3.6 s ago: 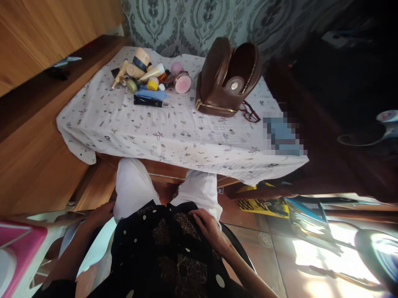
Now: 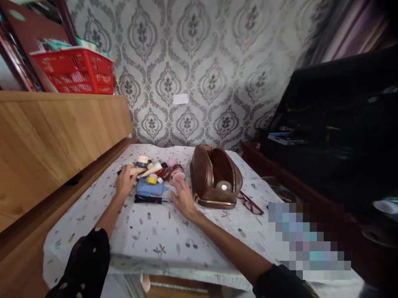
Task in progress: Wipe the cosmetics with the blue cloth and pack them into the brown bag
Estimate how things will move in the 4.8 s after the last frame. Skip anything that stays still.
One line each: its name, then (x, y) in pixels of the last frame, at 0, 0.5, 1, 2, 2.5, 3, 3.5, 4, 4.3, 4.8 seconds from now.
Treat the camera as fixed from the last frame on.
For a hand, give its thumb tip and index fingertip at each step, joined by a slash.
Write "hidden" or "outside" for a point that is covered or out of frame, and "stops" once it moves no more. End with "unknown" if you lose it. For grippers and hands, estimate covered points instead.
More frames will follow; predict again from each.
long beige tube: (137, 171) (140, 168) (134, 159) (126, 158) stops
small pink jar: (172, 162) (172, 162) (172, 162) (172, 162) (172, 162) (172, 162) (172, 162) (174, 154) (172, 154) (176, 155)
left hand: (136, 173)/(135, 168) (134, 171)/(131, 167) (131, 163)/(125, 162) (156, 157)/(157, 154) (142, 168)/(147, 162) unknown
right hand: (173, 192)/(169, 185) (178, 193)/(174, 189) (179, 193)/(175, 190) (179, 193)/(174, 193) stops

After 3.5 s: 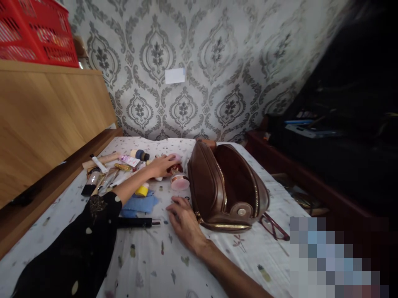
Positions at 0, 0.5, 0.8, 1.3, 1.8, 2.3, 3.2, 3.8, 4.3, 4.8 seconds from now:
red jar with gold lid: (176, 170) (176, 167) (176, 167) (176, 167) (176, 167) (176, 167) (176, 167) (176, 167) (179, 166) (172, 196)
round pink compact: (180, 183) (180, 183) (180, 183) (180, 183) (180, 183) (180, 183) (179, 194) (178, 182) (173, 181) (173, 181)
small pink jar: (176, 159) (167, 152) (164, 151) (169, 152) (165, 152) stops
left hand: (170, 174)/(181, 163) (161, 164)/(166, 158) (157, 161)/(161, 158) (170, 156)/(168, 149) (166, 155)/(165, 150) (161, 158)/(163, 150) (183, 184)/(180, 183) (172, 173)/(175, 167) (180, 174)/(177, 164) (181, 206)/(175, 198)
right hand: (172, 213)/(166, 212) (172, 214)/(166, 211) (171, 213)/(165, 211) (172, 213)/(166, 212) (172, 213)/(166, 212) (172, 213)/(166, 212) (171, 213)/(166, 213) (171, 213)/(165, 205) (169, 216)/(163, 205) (169, 212)/(180, 185)

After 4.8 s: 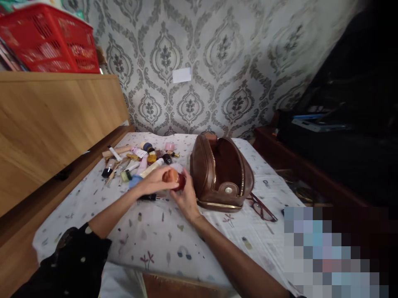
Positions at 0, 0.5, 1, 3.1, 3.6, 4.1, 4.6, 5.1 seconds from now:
red jar with gold lid: (172, 178) (174, 186) stops
black tube with silver tip: (148, 197) (141, 194) (117, 170) (114, 163) stops
left hand: (178, 183)/(174, 179) (137, 198)/(140, 194) (115, 174)/(116, 170) unknown
right hand: (169, 190)/(179, 170) (167, 193)/(172, 178) stops

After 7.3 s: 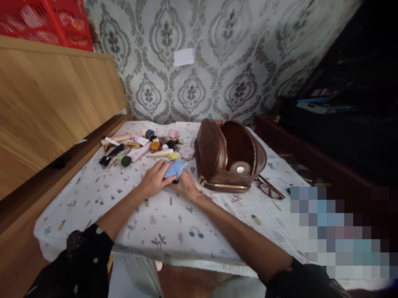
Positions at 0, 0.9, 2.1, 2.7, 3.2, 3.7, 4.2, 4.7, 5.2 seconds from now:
red jar with gold lid: (176, 179) (174, 177) (172, 166) (172, 173) (176, 166) (176, 168) (178, 165) (174, 170) (174, 171)
blue cloth: (176, 169) (166, 172) (156, 164) (154, 171) (158, 169) (161, 170) (161, 170) (157, 168) (160, 170)
left hand: (173, 175)/(174, 164) (167, 175)/(173, 167) (168, 167)/(167, 168) (162, 165)/(167, 163) (159, 174)/(164, 158) (164, 175)/(167, 158) (162, 172)/(165, 163) (161, 167)/(160, 161) (167, 175)/(168, 162)
right hand: (168, 181)/(169, 169) (167, 181)/(169, 171) (169, 172)/(172, 158) (172, 168)/(169, 165) (183, 158)/(172, 162) (180, 159)/(174, 163) (182, 158)/(177, 160) (176, 164)/(174, 163) (176, 165)/(174, 164)

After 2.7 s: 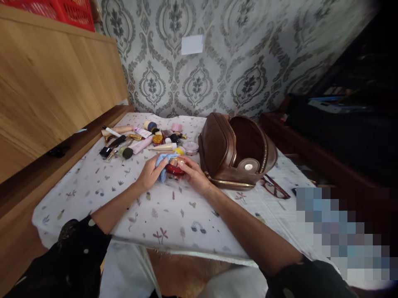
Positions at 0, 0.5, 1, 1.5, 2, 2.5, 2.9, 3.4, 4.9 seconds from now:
red jar with gold lid: (176, 167) (181, 160) (181, 162) (182, 159) (179, 164) (179, 165) (180, 165) (180, 168) (178, 170)
left hand: (167, 158)/(171, 157) (162, 168)/(167, 152) (168, 169)/(172, 151) (165, 166)/(169, 156) (165, 160)/(163, 155) (170, 169)/(172, 156) (172, 168)/(171, 161) (174, 172)/(176, 157) (169, 168)/(177, 164)
right hand: (177, 161)/(173, 158) (189, 151)/(176, 156) (186, 153)/(178, 157) (187, 152)/(181, 154) (181, 158)/(179, 157) (181, 159)/(179, 158) (182, 156)/(177, 161) (181, 157)/(175, 164) (177, 159)/(177, 161)

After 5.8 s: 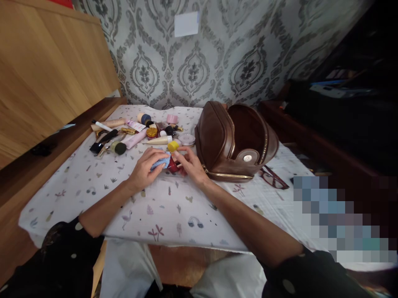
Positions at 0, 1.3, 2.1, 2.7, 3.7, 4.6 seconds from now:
red jar with gold lid: (174, 163) (175, 159) (173, 155) stops
right hand: (172, 152)/(174, 153) (171, 154)/(175, 153) (172, 155)/(175, 148) (172, 156)/(175, 145) stops

